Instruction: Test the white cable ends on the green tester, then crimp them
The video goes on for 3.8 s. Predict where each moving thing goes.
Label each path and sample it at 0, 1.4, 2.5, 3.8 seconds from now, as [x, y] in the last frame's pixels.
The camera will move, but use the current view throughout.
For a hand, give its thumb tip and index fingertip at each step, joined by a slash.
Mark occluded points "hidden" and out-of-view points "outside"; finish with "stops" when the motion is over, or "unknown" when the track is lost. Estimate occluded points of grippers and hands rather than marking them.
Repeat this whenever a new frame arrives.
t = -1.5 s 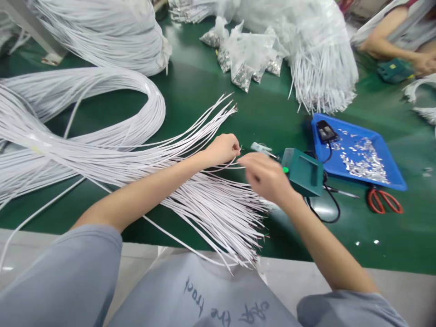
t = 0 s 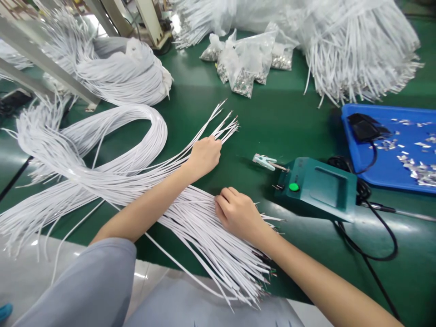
small bunch of white cables: [215, 142] [250, 165] [236, 162] [233, 157]
left hand: [215, 147]/[216, 150] [258, 167]/[244, 173] [257, 171]/[247, 175] [244, 164]/[243, 170]
right hand: [218, 202]/[220, 208] [216, 202]/[219, 206] [256, 170]/[256, 179] [264, 169]/[268, 169]

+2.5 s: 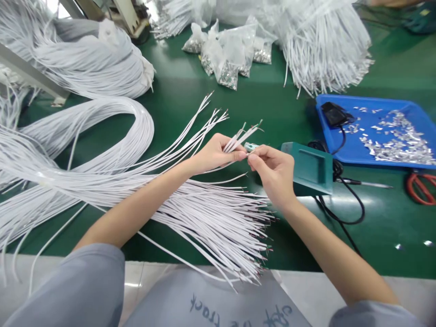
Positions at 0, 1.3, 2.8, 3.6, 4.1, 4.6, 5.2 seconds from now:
small bunch of white cables: [232, 144] [229, 143] [241, 152] [239, 153] [238, 151] [229, 141] [231, 144]
left hand: [251, 155]/[241, 160] [235, 153]/[235, 158] [245, 155]/[235, 165] [256, 159]/[240, 168] [252, 161]/[240, 164] [237, 151]/[239, 151] [237, 152]/[237, 156]
right hand: [249, 154]/[250, 163] [254, 156]/[258, 156] [252, 148]/[251, 148] [245, 154]/[248, 159] [250, 150]/[251, 154] [260, 151]/[261, 150] [260, 154]/[265, 156]

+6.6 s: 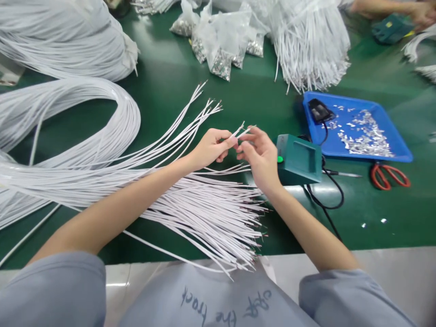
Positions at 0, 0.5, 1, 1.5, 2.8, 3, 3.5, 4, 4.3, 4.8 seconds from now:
small bunch of white cables: [235, 135] [226, 131] [232, 143] [226, 136] [226, 138] [227, 135] [236, 137] [235, 141] [234, 144] [227, 136]
left hand: [245, 139]/[233, 152] [243, 134]/[233, 143] [245, 148]/[234, 156] [232, 141]/[231, 150] [232, 143]/[230, 152] [233, 142]/[230, 150] [247, 137]/[235, 152] [247, 138]/[235, 153] [244, 146]/[232, 157] [233, 141]/[231, 149]
right hand: [239, 144]/[241, 135] [248, 140]/[243, 141] [243, 146]/[240, 151] [254, 143]/[258, 149] [268, 133]/[262, 128] [234, 158]/[226, 156] [235, 155]/[233, 144] [246, 147]/[244, 152] [244, 148]/[240, 155] [255, 146]/[259, 147]

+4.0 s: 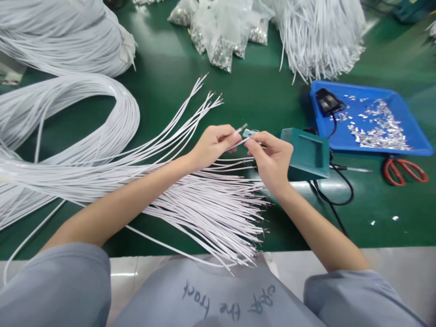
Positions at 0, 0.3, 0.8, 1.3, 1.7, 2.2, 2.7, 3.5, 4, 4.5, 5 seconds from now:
pale green tester clip: [251, 134] [251, 134] [254, 136] [245, 139] [247, 139] [253, 135] [253, 135] [253, 135] [253, 134] [244, 139] [256, 135]
small bunch of white cables: [236, 134] [235, 138] [228, 130] [229, 135] [229, 135] [230, 133] [237, 135] [231, 139] stops
left hand: [247, 131]/[235, 147] [245, 140]/[232, 152] [234, 135]/[232, 144] [233, 138]/[231, 148] [233, 139]/[230, 149] [234, 139]/[226, 148] [238, 136]/[241, 142] [235, 140]/[234, 146] [231, 139]/[231, 142] stops
right hand: [247, 140]/[245, 147] [245, 142]/[241, 149] [258, 140]/[262, 141] [252, 144]/[255, 149] [260, 133]/[255, 130] [224, 166]/[215, 159] [236, 156]/[231, 155] [255, 143]/[250, 136] [258, 140]/[262, 142] [250, 144]/[254, 143] [272, 126]/[265, 124]

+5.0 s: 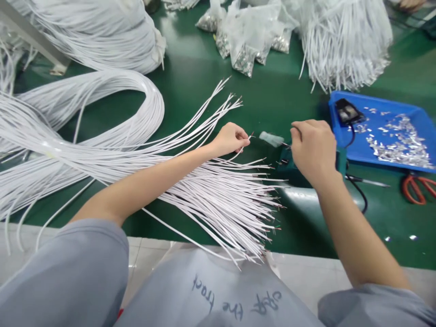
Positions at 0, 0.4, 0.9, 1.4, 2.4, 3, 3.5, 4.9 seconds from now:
small bunch of white cables: [220, 114] [221, 114] [229, 117] [244, 130] [299, 142] [299, 150] [294, 148] [251, 131]
left hand: [248, 143]/[247, 144] [241, 133]/[243, 135] [224, 124]/[223, 126] [234, 135]/[235, 138] [314, 166]/[288, 166] [307, 172]/[300, 169] [296, 163]/[288, 167] [255, 144]/[253, 146]
right hand: [290, 131]/[283, 129] [231, 172]/[228, 164] [230, 178]/[230, 182] [230, 178]/[230, 182] [313, 162]/[302, 166] [313, 160]/[311, 161] [313, 153]/[304, 151] [270, 145]/[276, 145]

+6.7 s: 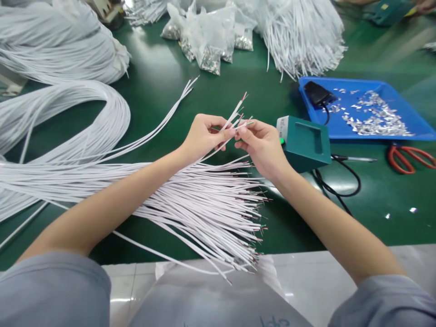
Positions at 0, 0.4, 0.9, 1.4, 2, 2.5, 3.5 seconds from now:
pale green tester clip: [247, 126] [247, 126] [248, 126] [248, 126] [249, 126] [239, 132] [246, 128]
small bunch of white cables: [230, 124] [222, 119] [229, 125] [222, 122] [221, 123] [222, 124] [221, 114]
left hand: [247, 133]/[233, 137] [245, 128]/[232, 134] [247, 135]/[235, 139] [226, 130]/[225, 135] [228, 131]/[226, 136] [228, 134]/[226, 138] [225, 123]/[222, 132]
right hand: [237, 129]/[237, 129] [237, 129]/[237, 133] [236, 127]/[237, 133] [251, 130]/[254, 131] [249, 134]/[258, 134] [241, 140]/[249, 139] [225, 167]/[221, 173]

